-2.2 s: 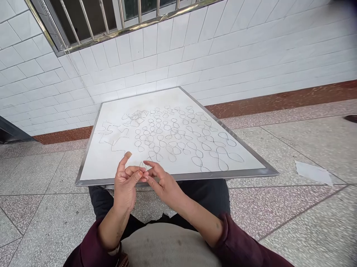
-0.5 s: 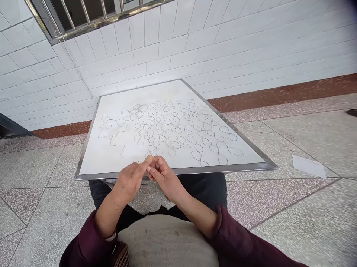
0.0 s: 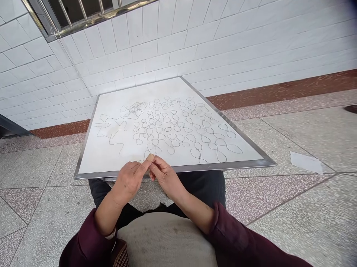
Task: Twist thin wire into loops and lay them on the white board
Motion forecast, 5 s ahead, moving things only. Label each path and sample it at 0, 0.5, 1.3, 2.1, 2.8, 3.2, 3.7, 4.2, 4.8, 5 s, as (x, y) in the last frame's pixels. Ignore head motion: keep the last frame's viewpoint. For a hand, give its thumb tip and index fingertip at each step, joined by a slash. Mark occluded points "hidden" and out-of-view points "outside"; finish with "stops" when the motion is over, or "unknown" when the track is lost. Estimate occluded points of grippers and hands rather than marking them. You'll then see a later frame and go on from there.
thin metal wire piece: hidden hidden (147, 163) (148, 165) (144, 167) (154, 157) (150, 162) (147, 174) (147, 180) (147, 180)
left hand: (144, 170)/(152, 156) (144, 169)/(155, 157) (147, 171)/(162, 162) (144, 165)/(132, 148) (144, 164)/(134, 150) (141, 171)/(138, 159) (140, 169)/(138, 158) (149, 180)/(141, 156) stops
right hand: (147, 161)/(146, 165) (149, 162)/(149, 165) (148, 161)/(147, 165) (149, 158)/(148, 162) (146, 164)/(146, 166) (156, 153)/(157, 157) (155, 153)/(155, 157) (149, 166)/(149, 172) (148, 171)/(148, 176) (148, 171)/(148, 176)

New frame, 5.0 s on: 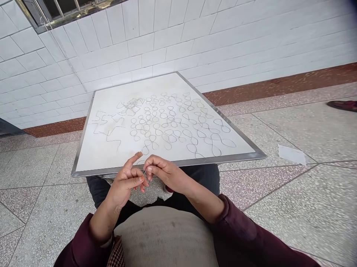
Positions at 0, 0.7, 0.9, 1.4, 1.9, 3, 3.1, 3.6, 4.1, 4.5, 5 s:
thin metal wire piece: (145, 175) (146, 177) (146, 176) (144, 173) (141, 167) (134, 168) (136, 169) (138, 166) (141, 167) (142, 168) (143, 169)
left hand: (145, 176)/(140, 154) (148, 177)/(145, 156) (148, 175)/(141, 154) (146, 175)/(143, 155) (146, 173)/(144, 157) (133, 165)/(129, 152) (132, 165)/(129, 151) (131, 163)/(128, 152) (134, 165)/(130, 153) (138, 166)/(132, 151) (143, 169)/(138, 154)
right hand: (146, 166)/(147, 171) (145, 171)/(147, 178) (146, 171)/(148, 179) (143, 168)/(145, 176) (142, 166)/(140, 170) (143, 171)/(136, 173) (142, 171)/(139, 173) (143, 166)/(143, 170) (147, 168)/(149, 167) (146, 167)/(145, 166) (144, 166)/(144, 170)

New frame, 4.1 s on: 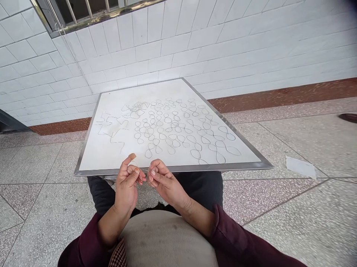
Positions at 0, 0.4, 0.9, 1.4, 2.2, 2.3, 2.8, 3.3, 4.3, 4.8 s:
thin metal wire piece: (144, 169) (146, 170) (147, 171) (146, 171) (145, 173) stops
left hand: (138, 166)/(135, 154) (142, 168)/(136, 153) (147, 172)/(141, 156) (147, 173)/(141, 156) (147, 171)/(140, 158) (148, 172)/(141, 158) (147, 173)/(140, 158) (149, 175)/(143, 161) (148, 182)/(140, 159) (148, 182)/(136, 159)
right hand: (151, 170)/(152, 170) (149, 169)/(148, 169) (148, 168)/(147, 172) (148, 169)/(149, 171) (146, 171)/(148, 172) (146, 171)/(148, 172) (146, 170)/(146, 173) (147, 172)/(148, 177) (149, 168)/(151, 172) (146, 169)/(149, 173)

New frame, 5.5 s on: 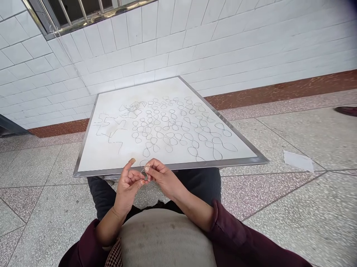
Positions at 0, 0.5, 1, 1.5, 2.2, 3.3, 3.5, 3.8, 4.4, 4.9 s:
left hand: (144, 178)/(134, 159) (141, 174)/(135, 162) (139, 174)/(135, 163) (138, 172)/(133, 162) (138, 173)/(132, 161) (144, 181)/(139, 163) (142, 179)/(135, 162) stops
right hand: (144, 166)/(147, 170) (141, 173)/(141, 175) (142, 174)/(139, 169) (142, 173)/(143, 172) (140, 175)/(141, 176) (143, 171)/(140, 173) (142, 172)/(139, 173) (143, 169)/(140, 171) (142, 171)/(141, 172) (141, 176)/(138, 174)

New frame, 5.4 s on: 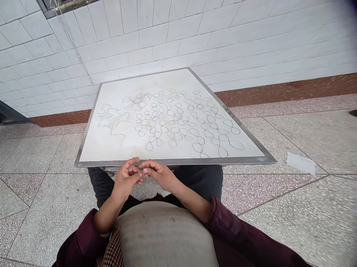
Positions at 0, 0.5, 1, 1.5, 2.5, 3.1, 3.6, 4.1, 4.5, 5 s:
left hand: (144, 171)/(139, 159) (143, 169)/(140, 157) (146, 172)/(146, 160) (139, 165)/(134, 154) (141, 166)/(136, 156) (139, 165)/(134, 155) (140, 165)/(134, 155) (140, 165)/(137, 155) (143, 167)/(138, 156) (143, 169)/(137, 158)

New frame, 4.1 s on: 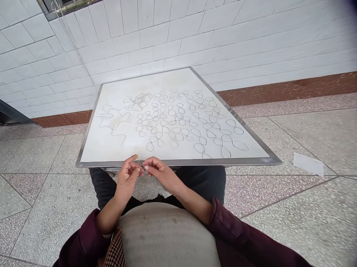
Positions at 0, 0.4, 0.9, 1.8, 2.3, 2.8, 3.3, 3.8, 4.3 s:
left hand: (141, 167)/(138, 156) (144, 169)/(139, 158) (144, 171)/(138, 159) (141, 170)/(136, 159) (142, 170)/(137, 160) (136, 166)/(137, 160) (138, 169)/(140, 164) (142, 169)/(142, 163) (137, 167)/(132, 159)
right hand: (144, 166)/(143, 166) (143, 171)/(141, 166) (143, 172)/(140, 166) (145, 169)/(138, 164) (147, 165)/(140, 163) (149, 162)/(143, 160) (149, 161)/(144, 158) (145, 162)/(140, 161) (141, 169)/(142, 166)

